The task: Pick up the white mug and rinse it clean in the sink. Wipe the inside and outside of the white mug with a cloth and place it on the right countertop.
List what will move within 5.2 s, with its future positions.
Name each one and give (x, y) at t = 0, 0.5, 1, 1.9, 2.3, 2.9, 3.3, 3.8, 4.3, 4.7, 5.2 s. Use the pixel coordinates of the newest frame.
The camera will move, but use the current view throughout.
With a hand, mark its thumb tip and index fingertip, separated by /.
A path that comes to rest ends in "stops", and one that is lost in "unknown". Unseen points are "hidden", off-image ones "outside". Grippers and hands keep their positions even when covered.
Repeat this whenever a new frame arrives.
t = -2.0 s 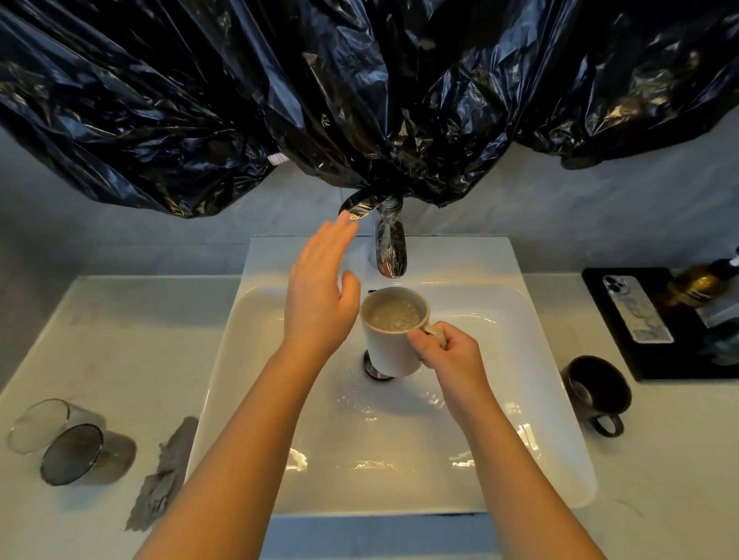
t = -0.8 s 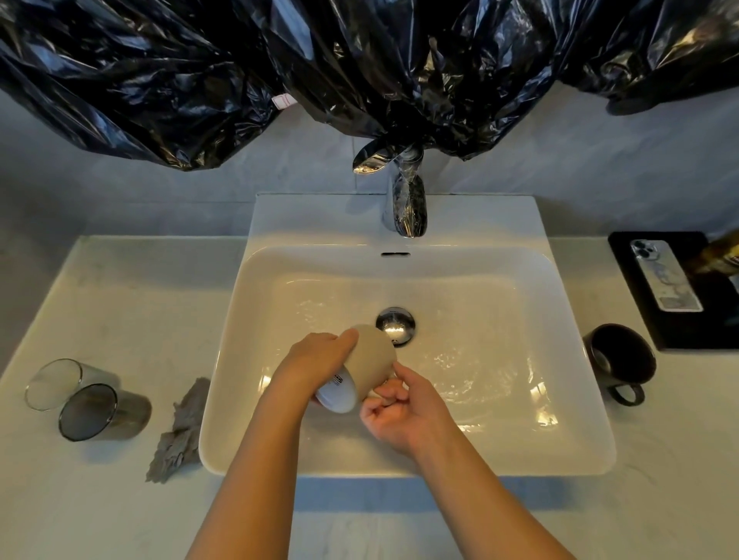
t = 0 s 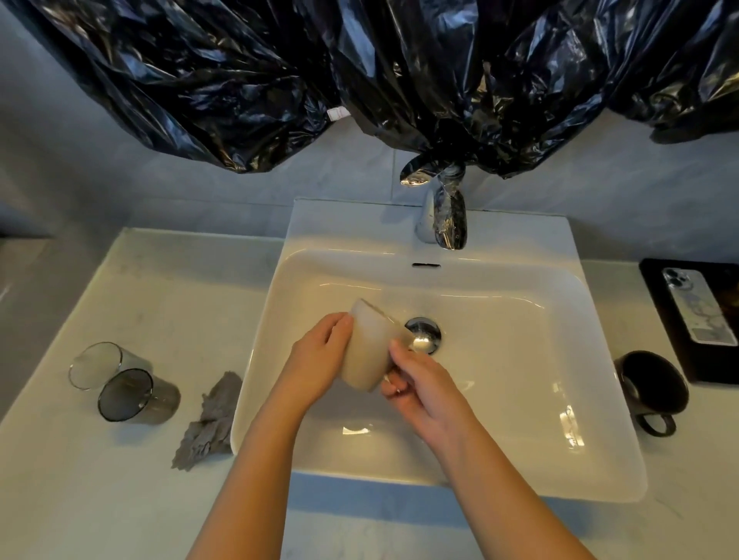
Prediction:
white mug: (373, 345) (315, 353) (293, 362) (403, 350) (415, 348) (431, 355) (434, 354) (434, 354) (426, 362) (422, 350) (429, 351)
gray cloth: (209, 425) (209, 425) (226, 400) (347, 355) (354, 361) (413, 368) (414, 355) (415, 362) (405, 363) hidden hidden
left hand: (346, 314)/(359, 313) (197, 379)/(201, 365) (236, 416)/(221, 385) (339, 351)/(338, 340) (349, 346)/(350, 335) (408, 361)/(420, 337) (403, 364)/(415, 329) (417, 372)/(431, 341) (412, 364)/(423, 358) (412, 340)/(418, 353) (423, 360)/(436, 358)
right hand: (387, 341)/(395, 351) (325, 371)/(364, 378) (304, 382)/(340, 387) (435, 359)/(431, 376) (444, 357)/(439, 366) (413, 386)/(450, 399) (422, 384)/(452, 397) (419, 385)/(458, 398) (413, 394)/(451, 403) (407, 394)/(423, 395) (438, 343)/(444, 317)

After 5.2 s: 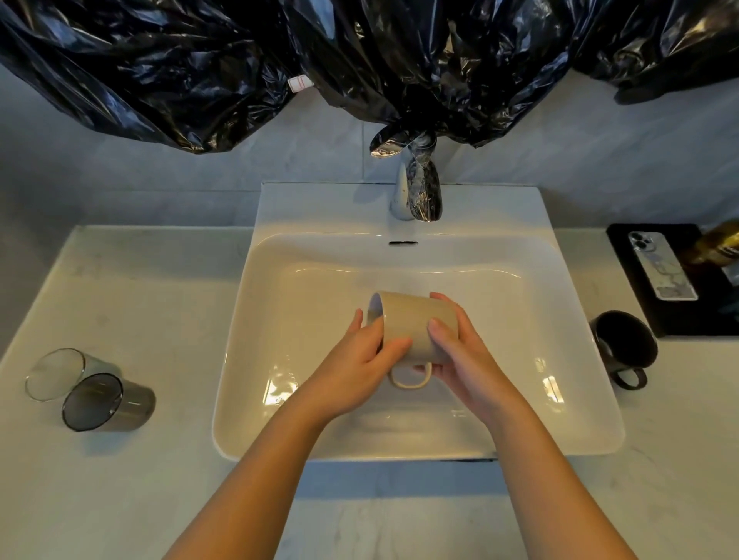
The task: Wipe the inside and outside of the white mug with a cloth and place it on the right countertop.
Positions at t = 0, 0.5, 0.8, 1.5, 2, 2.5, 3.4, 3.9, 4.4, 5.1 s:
white mug: (412, 328) (400, 322) (409, 311) (403, 303) (404, 303) (401, 310) (412, 310) stops
left hand: (407, 336)/(419, 334) (398, 327)/(404, 316) (406, 325)/(416, 316) (402, 311)/(410, 306) (402, 314)/(409, 303) (384, 295)/(409, 305) (398, 303)/(410, 305) (401, 318)/(406, 301) (405, 313)/(409, 301) (409, 325)/(408, 304)
right hand: (421, 319)/(425, 293) (414, 324)/(424, 278) (419, 308)/(423, 278) (412, 320)/(420, 269) (417, 327)/(423, 268) (417, 333)/(414, 277) (427, 330)/(427, 280) (431, 313)/(420, 291) (426, 317)/(419, 281) (422, 330)/(423, 276)

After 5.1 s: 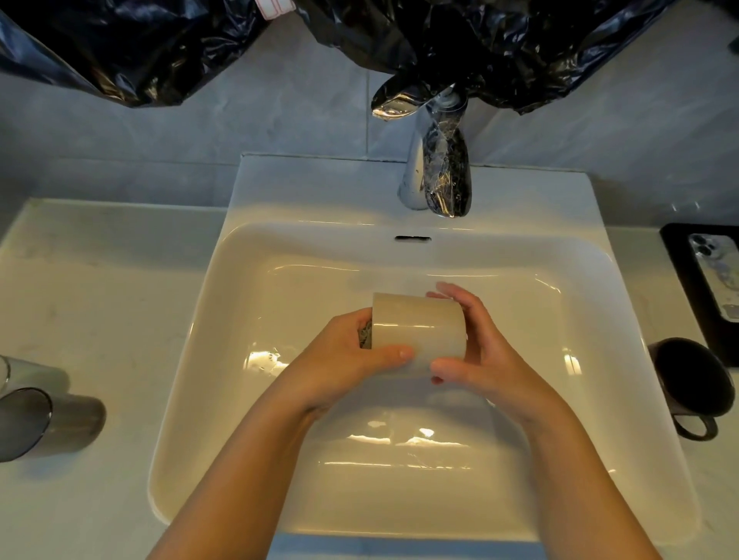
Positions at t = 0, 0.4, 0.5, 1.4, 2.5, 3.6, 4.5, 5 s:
white mug: (418, 334) (420, 336) (416, 336) (420, 331) (418, 336) (420, 317) (424, 316) (439, 310)
gray cloth: (365, 336) (367, 335) (364, 336) (364, 327) (365, 342) (359, 334) (373, 297) (397, 293)
left hand: (414, 354)/(416, 323) (415, 351)/(419, 325) (405, 347)/(415, 326) (408, 342)/(412, 317) (403, 318)/(411, 321) (371, 303)/(358, 300) (376, 307)/(384, 280) (392, 336)/(405, 299)
right hand: (433, 363)/(437, 286) (436, 360)/(433, 300) (433, 370)/(430, 297) (437, 367)/(435, 292) (435, 366)/(433, 300) (453, 326)/(414, 287) (448, 307)/(400, 300) (463, 295)/(410, 292)

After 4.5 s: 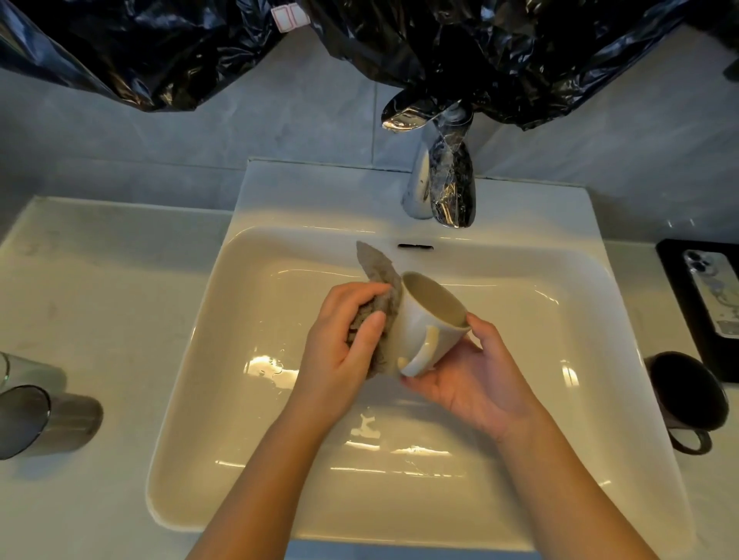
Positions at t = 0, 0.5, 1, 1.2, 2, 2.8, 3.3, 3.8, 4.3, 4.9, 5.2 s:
white mug: (425, 323) (440, 317) (431, 333) (438, 321) (433, 308) (415, 328) (417, 313) (410, 332) (410, 313) (416, 329) (408, 336)
gray cloth: (376, 303) (400, 299) (412, 298) (410, 304) (380, 333) (357, 367) (372, 322) (359, 339) (364, 357) (360, 340) (357, 346)
left hand: (379, 313)/(388, 286) (394, 342)/(408, 305) (397, 325)/(415, 306) (392, 333)/(409, 310) (371, 309)/(395, 280) (386, 303)/(403, 296) (378, 300)/(391, 273) (373, 285)/(397, 294) (381, 298)/(392, 279) (370, 275)/(400, 286) (370, 296)/(392, 286)
right hand: (449, 314)/(401, 307) (464, 303)/(411, 299) (454, 310)/(404, 303) (457, 304)/(410, 298) (456, 316)/(421, 296) (436, 345)/(421, 292) (438, 327)/(415, 305) (435, 335)/(411, 308) (439, 327)/(410, 302) (443, 345)/(419, 325) (443, 352)/(419, 341)

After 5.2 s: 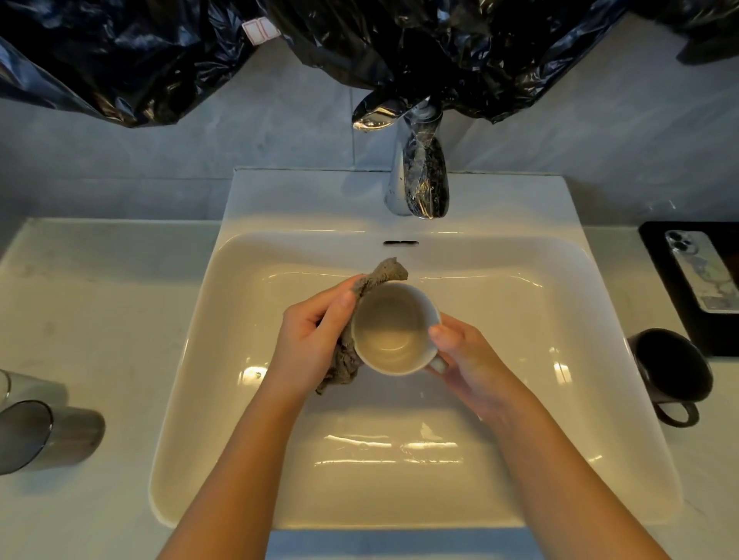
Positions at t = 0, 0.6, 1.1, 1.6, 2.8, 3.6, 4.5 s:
white mug: (395, 328) (394, 304) (397, 323) (394, 340) (390, 335) (388, 357) (391, 327)
gray cloth: (346, 341) (354, 344) (343, 335) (332, 360) (331, 358) (329, 366) (340, 344)
left hand: (355, 292)/(377, 281) (356, 288)/(362, 270) (352, 271)/(382, 268) (378, 311)/(389, 285) (367, 294)/(389, 280) (382, 320)/(389, 301) (356, 270)/(384, 277)
right hand: (429, 341)/(407, 332) (418, 322)/(388, 313) (435, 328)/(396, 313) (424, 333)/(394, 322) (417, 332)/(385, 319) (413, 342)/(383, 325) (416, 324)/(389, 307)

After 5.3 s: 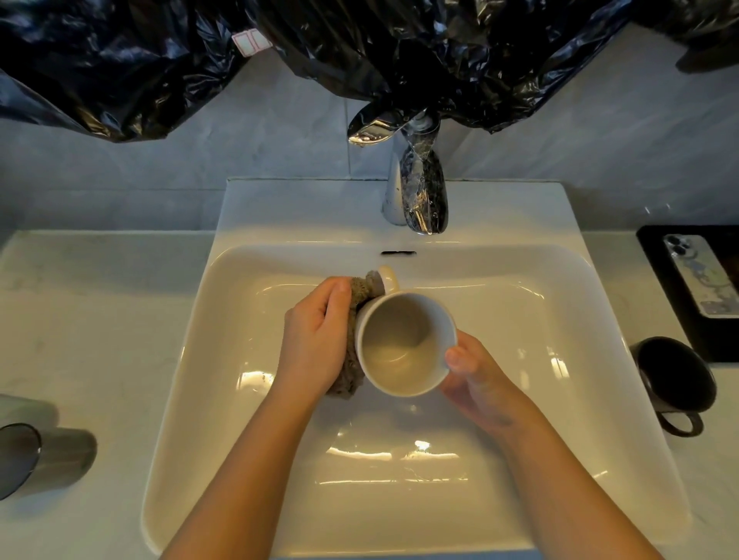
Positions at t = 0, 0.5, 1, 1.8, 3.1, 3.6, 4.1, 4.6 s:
white mug: (405, 343) (398, 351) (405, 358) (411, 348) (411, 378) (399, 324) (418, 291) (409, 305)
gray cloth: (352, 341) (344, 342) (389, 289) (348, 350) (329, 430) (368, 399) (367, 311) (350, 300)
left hand: (340, 281)/(364, 300) (330, 282)/(363, 291) (366, 294)/(393, 295) (342, 288)/(374, 295) (362, 330)/(398, 386) (338, 328)/(364, 343) (385, 341)/(377, 302) (366, 325)/(360, 282)
right hand: (435, 341)/(394, 316) (432, 346)/(390, 328) (439, 351)/(389, 337) (467, 361)/(406, 334) (465, 341)/(401, 323) (423, 321)/(412, 304) (460, 292)/(440, 333) (448, 305)/(421, 344)

